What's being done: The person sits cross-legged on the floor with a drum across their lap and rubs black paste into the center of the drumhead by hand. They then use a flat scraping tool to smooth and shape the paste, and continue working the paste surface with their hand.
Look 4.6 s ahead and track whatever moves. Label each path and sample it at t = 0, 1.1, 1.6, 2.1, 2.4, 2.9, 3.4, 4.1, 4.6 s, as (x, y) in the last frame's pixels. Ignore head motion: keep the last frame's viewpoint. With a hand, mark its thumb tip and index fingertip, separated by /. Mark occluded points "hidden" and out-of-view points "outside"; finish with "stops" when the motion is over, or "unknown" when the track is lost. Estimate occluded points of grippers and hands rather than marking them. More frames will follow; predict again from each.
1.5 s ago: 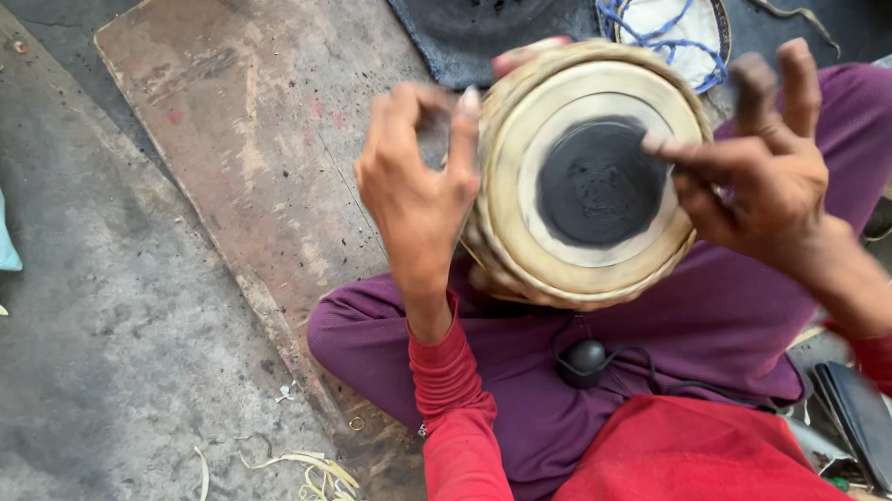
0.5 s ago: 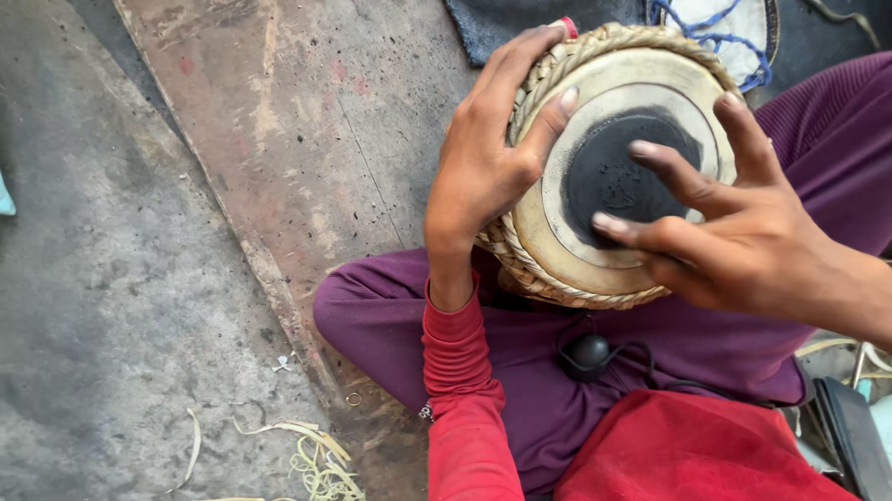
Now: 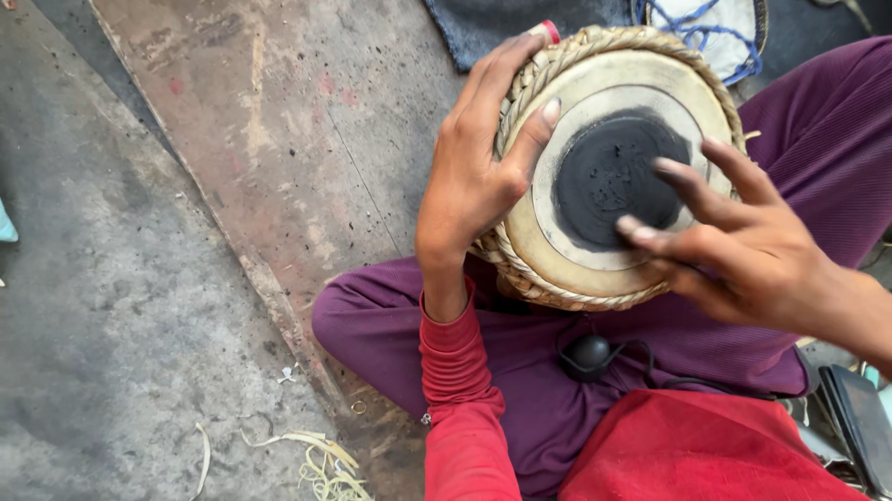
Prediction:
tabla drum with braided rim: (610, 170) (590, 180) (594, 169) (589, 177) (599, 181) stops
left hand: (547, 112)/(532, 47) (520, 127)/(514, 55) (518, 117)/(507, 42) (527, 115)/(515, 46) (529, 115)/(524, 57) (524, 121)/(514, 74) (519, 123)/(511, 79) (515, 124)/(505, 84) (523, 124)/(515, 83)
right hand: (653, 243)/(634, 224) (641, 215)/(627, 191) (654, 193)/(651, 154) (620, 228)/(603, 205) (626, 215)/(594, 203) (638, 251)/(599, 223) (642, 264)/(603, 228) (622, 256)/(586, 235) (633, 257)/(620, 230)

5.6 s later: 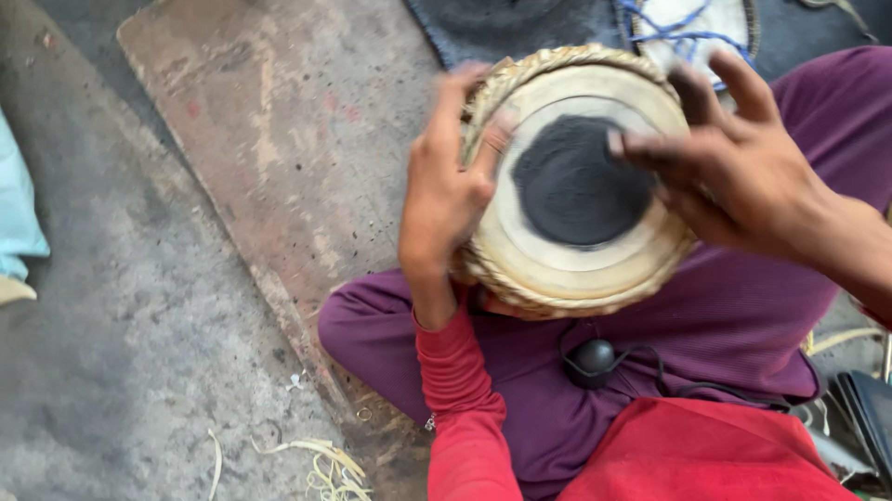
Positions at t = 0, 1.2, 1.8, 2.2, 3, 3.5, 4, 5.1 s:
right hand: (650, 181)/(619, 146) (636, 206)/(605, 181) (631, 239)/(595, 204) (611, 204)/(583, 172) (655, 193)/(627, 151) (611, 242)/(578, 218) (641, 231)/(624, 208) (642, 321)/(627, 230)

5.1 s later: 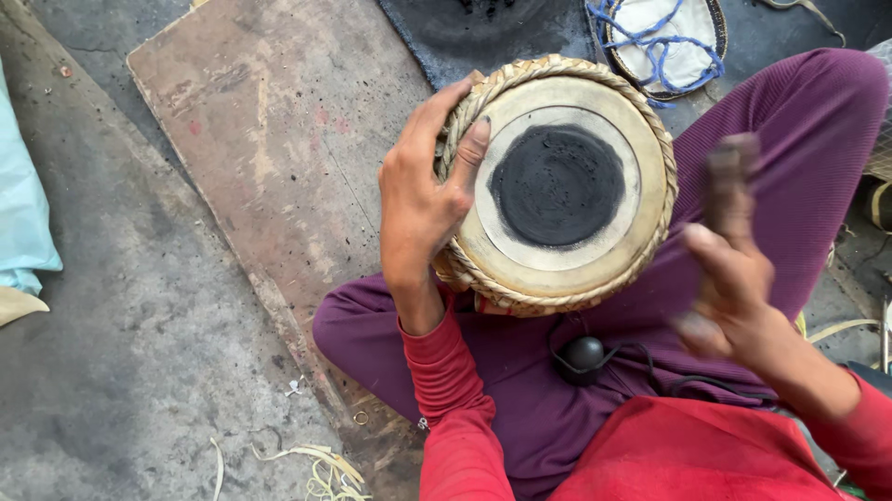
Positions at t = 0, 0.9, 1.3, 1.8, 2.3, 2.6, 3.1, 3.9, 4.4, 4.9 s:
long flat metal scraper: hidden hidden hidden hidden hidden (795, 75) (760, 38) (633, 25) (633, 39) (650, 15)
left hand: (486, 122)/(465, 83) (481, 129)/(455, 83) (454, 134)/(449, 90) (376, 165)/(384, 145) (537, 179)/(520, 137) (739, 153)/(655, 81) (690, 110)/(642, 117) (589, 115)/(562, 144) (575, 166)/(567, 203) (541, 176)/(526, 195)
right hand: (626, 319)/(607, 230) (667, 333)/(693, 218) (783, 163)/(776, 71) unknown

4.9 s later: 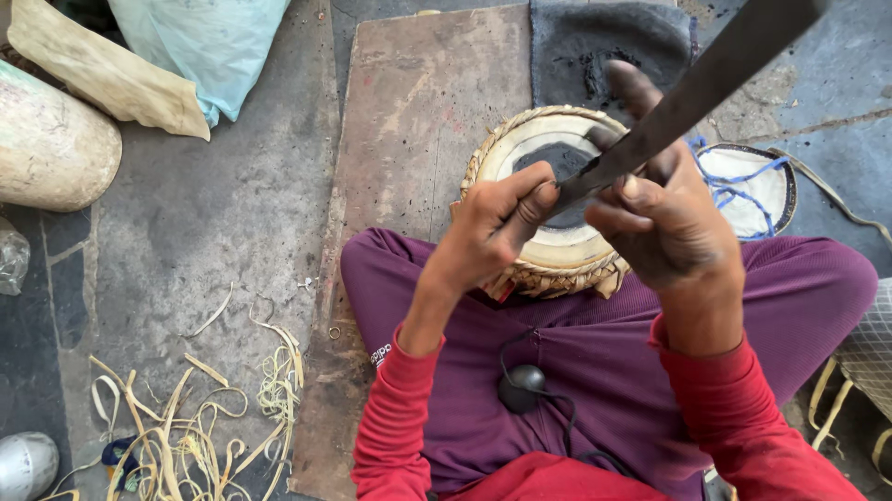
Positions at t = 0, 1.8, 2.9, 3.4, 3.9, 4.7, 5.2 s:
tabla drum with braided rim: (552, 198) (552, 198) (563, 213) (572, 222) (595, 217) (598, 217) (590, 216)
long flat metal scraper: (676, 114) (400, 263) (501, 107) (473, 110) (529, 124) (532, 120) (530, 115)
left hand: (554, 187)/(542, 206) (395, 282)/(406, 291) (479, 132)/(484, 147) (474, 158)/(475, 143) (531, 125)/(529, 112) (530, 125)/(525, 107) (524, 122)/(519, 120)
right hand: (615, 195)/(611, 95) (660, 66)/(658, 65) (638, 230)/(703, 202) (641, 217)/(651, 161) (607, 274)/(575, 241) (598, 272)/(562, 238) (612, 213)/(598, 185)

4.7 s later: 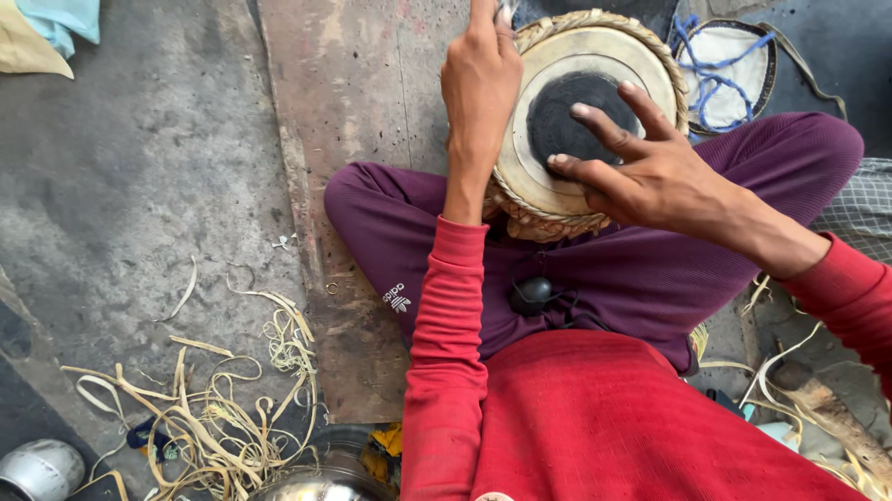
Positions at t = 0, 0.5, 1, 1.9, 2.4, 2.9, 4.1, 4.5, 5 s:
tabla drum with braided rim: (585, 125) (579, 126) (568, 130) stops
long flat metal scraper: (505, 8) (503, 4) (526, 27) (572, 73) (570, 168) (557, 77) (582, 159) (617, 159) (727, 211)
left hand: (502, 15)/outside (497, 13)/(490, 11) (469, 38)/(464, 36) (508, 92)/(511, 81) (503, 207)/(513, 192) (492, 136)/(509, 99) (527, 219)/(534, 196) (594, 230)/(593, 206) (693, 318)/(691, 299)
right hand: (590, 187)/(557, 160) (604, 124)/(591, 95) (601, 130)/(590, 104) (644, 99)/(638, 87) (643, 174)/(594, 140) (638, 103)/(588, 87) (651, 136)/(587, 140) (736, 149)/(834, 112) (651, 260)/(721, 268)

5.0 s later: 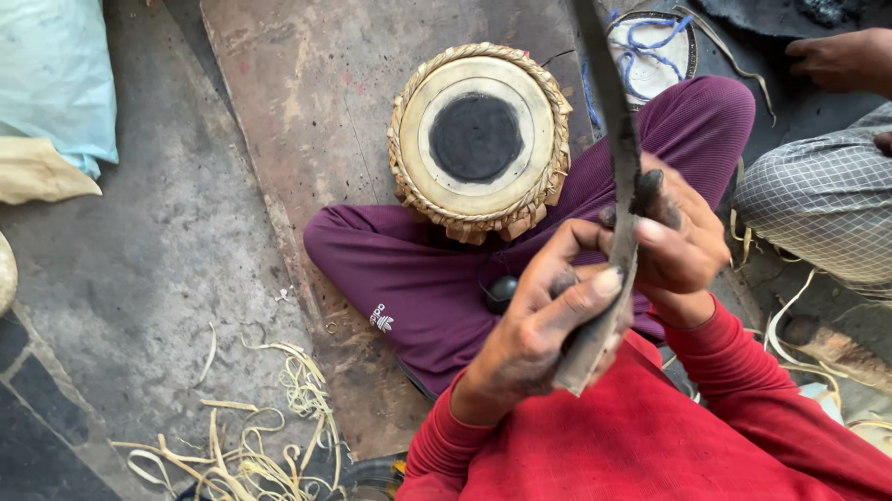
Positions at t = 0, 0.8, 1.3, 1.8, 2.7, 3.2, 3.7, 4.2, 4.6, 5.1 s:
long flat metal scraper: (623, 174) (682, 166) (682, 173) (612, 163) (598, 169) (406, 195) (389, 177) (363, 172) (364, 172) (305, 201)
left hand: (606, 272)/(613, 258) (648, 265)/(653, 247) (644, 273)/(644, 257) (591, 244)/(576, 216) (585, 248)/(569, 231) (429, 244)/(425, 237) (413, 227)/(407, 225) (393, 221)/(386, 218) (393, 221)/(387, 217) (339, 227)/(327, 226)
right hand: (588, 235)/(633, 224) (661, 220)/(774, 217) (674, 240)/(774, 183) (615, 205)/(594, 198) (618, 122)/(610, 76) (643, 124)/(622, 133) (826, 7)/(815, 6) (891, 34)/(848, 23) (861, 92)/(824, 73) (726, 127)/(741, 121)

